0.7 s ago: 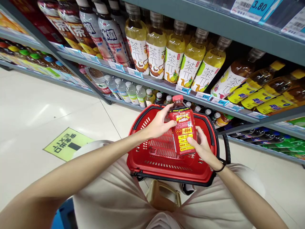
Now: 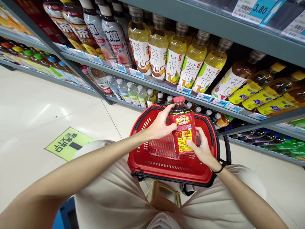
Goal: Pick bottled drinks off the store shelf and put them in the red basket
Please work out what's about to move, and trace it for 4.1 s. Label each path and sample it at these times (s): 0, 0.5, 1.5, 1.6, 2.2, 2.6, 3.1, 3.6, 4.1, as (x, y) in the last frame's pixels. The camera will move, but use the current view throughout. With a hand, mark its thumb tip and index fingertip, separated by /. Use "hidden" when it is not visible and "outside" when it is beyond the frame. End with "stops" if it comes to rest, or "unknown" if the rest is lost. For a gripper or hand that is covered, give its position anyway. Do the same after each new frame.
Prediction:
red-labelled drink bottle with red cap: (183, 128) (185, 128) (194, 133) (194, 132) (186, 129) (182, 127) (182, 125) (180, 134) (177, 134)
left hand: (178, 125)/(179, 105) (177, 133)/(181, 103) (182, 120)/(181, 106) (183, 119)/(181, 106) (166, 98)/(178, 104) unknown
right hand: (186, 141)/(191, 130) (185, 146)/(193, 131) (205, 133)/(185, 141) (206, 133)/(184, 142) (197, 142)/(184, 132) (183, 145)/(197, 124) (188, 140)/(190, 121) (195, 143)/(190, 129) (205, 136)/(205, 135)

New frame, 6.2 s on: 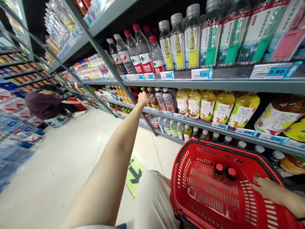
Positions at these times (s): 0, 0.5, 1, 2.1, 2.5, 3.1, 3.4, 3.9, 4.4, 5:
iced tea bottle with yellow cap: (152, 97) (152, 99) (175, 121) (233, 172) (229, 166) (224, 163) (228, 173) (219, 166) (220, 170) (220, 171)
left hand: (152, 98)/(146, 94) (155, 98)/(147, 94) (179, 118)/(168, 109) (230, 166)/(225, 141) (227, 160)/(218, 143) (230, 163)/(217, 139) (231, 169)/(227, 144) (224, 163)/(222, 141) (227, 183)/(233, 157) (226, 183)/(234, 159)
right hand: (250, 184)/(255, 188) (247, 184)/(251, 188) (230, 173)/(228, 174) (246, 173)/(221, 181) (240, 169)/(225, 183) (237, 172)/(222, 177) (241, 173)/(224, 200) (228, 189)/(226, 173) (221, 191)/(229, 174) (221, 192)/(229, 175)

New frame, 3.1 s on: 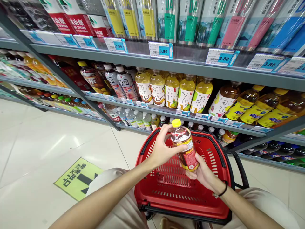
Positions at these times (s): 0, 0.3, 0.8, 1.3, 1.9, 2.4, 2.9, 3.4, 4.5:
iced tea bottle with yellow cap: (184, 147) (187, 155) (179, 151) (180, 155) (180, 155) (180, 154) (180, 155) (184, 153) (179, 151)
left hand: (187, 147)/(178, 126) (187, 152)/(186, 129) (182, 148)/(182, 127) (184, 165)/(190, 140) (183, 166)/(190, 142) (185, 164)/(190, 141) (178, 141)/(186, 132) (173, 133)/(182, 125) (173, 131)/(179, 124)
right hand: (194, 153)/(183, 160) (197, 153)/(183, 180) (186, 169)/(186, 156) (181, 173)/(189, 156) (181, 174)/(188, 157) (181, 174)/(188, 157) (183, 173)/(185, 160) (195, 159)/(184, 171) (191, 160)/(181, 166)

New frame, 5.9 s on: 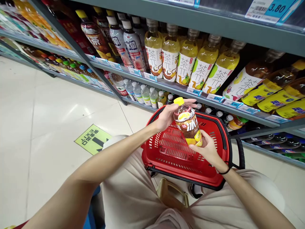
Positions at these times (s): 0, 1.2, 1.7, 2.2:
iced tea bottle with yellow cap: (188, 124) (191, 124) (187, 120) (187, 117)
left hand: (179, 104)/(197, 102) (184, 100)/(188, 104) (178, 98)/(182, 100) (167, 90)/(179, 96)
right hand: (188, 146)/(193, 133) (208, 131)/(192, 141) (207, 130)/(194, 130) (197, 139)/(207, 122)

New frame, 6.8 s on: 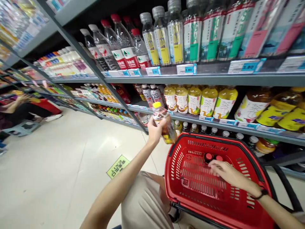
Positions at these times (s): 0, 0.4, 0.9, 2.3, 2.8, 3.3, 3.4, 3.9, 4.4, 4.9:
iced tea bottle with yellow cap: (164, 123) (212, 151) (211, 151) (207, 153) (219, 158) (211, 154) (213, 155) (212, 154) (215, 161) (217, 165)
left hand: (164, 118)/(161, 115) (216, 146)/(210, 132) (215, 146)/(213, 133) (206, 142)/(211, 137) (223, 161)/(219, 133) (219, 151)/(210, 127) (218, 151)/(211, 128) (217, 156)/(211, 131) (222, 165)/(217, 140) (223, 185)/(230, 149)
right hand: (212, 164)/(209, 168) (218, 156)/(205, 165) (220, 165)/(212, 160) (221, 170)/(215, 160) (229, 162)/(213, 177) (224, 161)/(210, 169) (226, 160)/(211, 173) (225, 160)/(209, 173) (227, 162)/(213, 182) (224, 162)/(212, 171)

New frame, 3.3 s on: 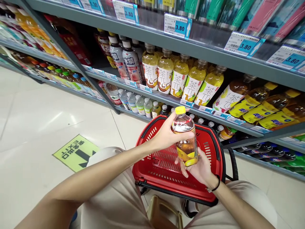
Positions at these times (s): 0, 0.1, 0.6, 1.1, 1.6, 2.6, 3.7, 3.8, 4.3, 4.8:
iced tea bottle with yellow cap: (185, 138) (187, 139) (186, 139) (187, 145) (188, 149) (194, 154) (186, 148) (186, 149) (185, 149) (182, 145)
left hand: (194, 135)/(190, 110) (194, 136)/(191, 112) (192, 141)/(190, 114) (195, 150)/(195, 124) (192, 169)/(206, 134) (200, 176)/(206, 143) (196, 156)/(196, 137) (196, 158)/(196, 140) (194, 157)/(194, 141) (189, 130)/(185, 126)
right hand: (196, 145)/(180, 153) (198, 145)/(181, 156) (196, 145)/(179, 156) (197, 147)/(181, 165) (195, 146)/(182, 155) (183, 156)/(182, 171) (189, 147)/(183, 173) (187, 149)/(184, 176) (185, 150)/(182, 175) (188, 148)/(178, 172)

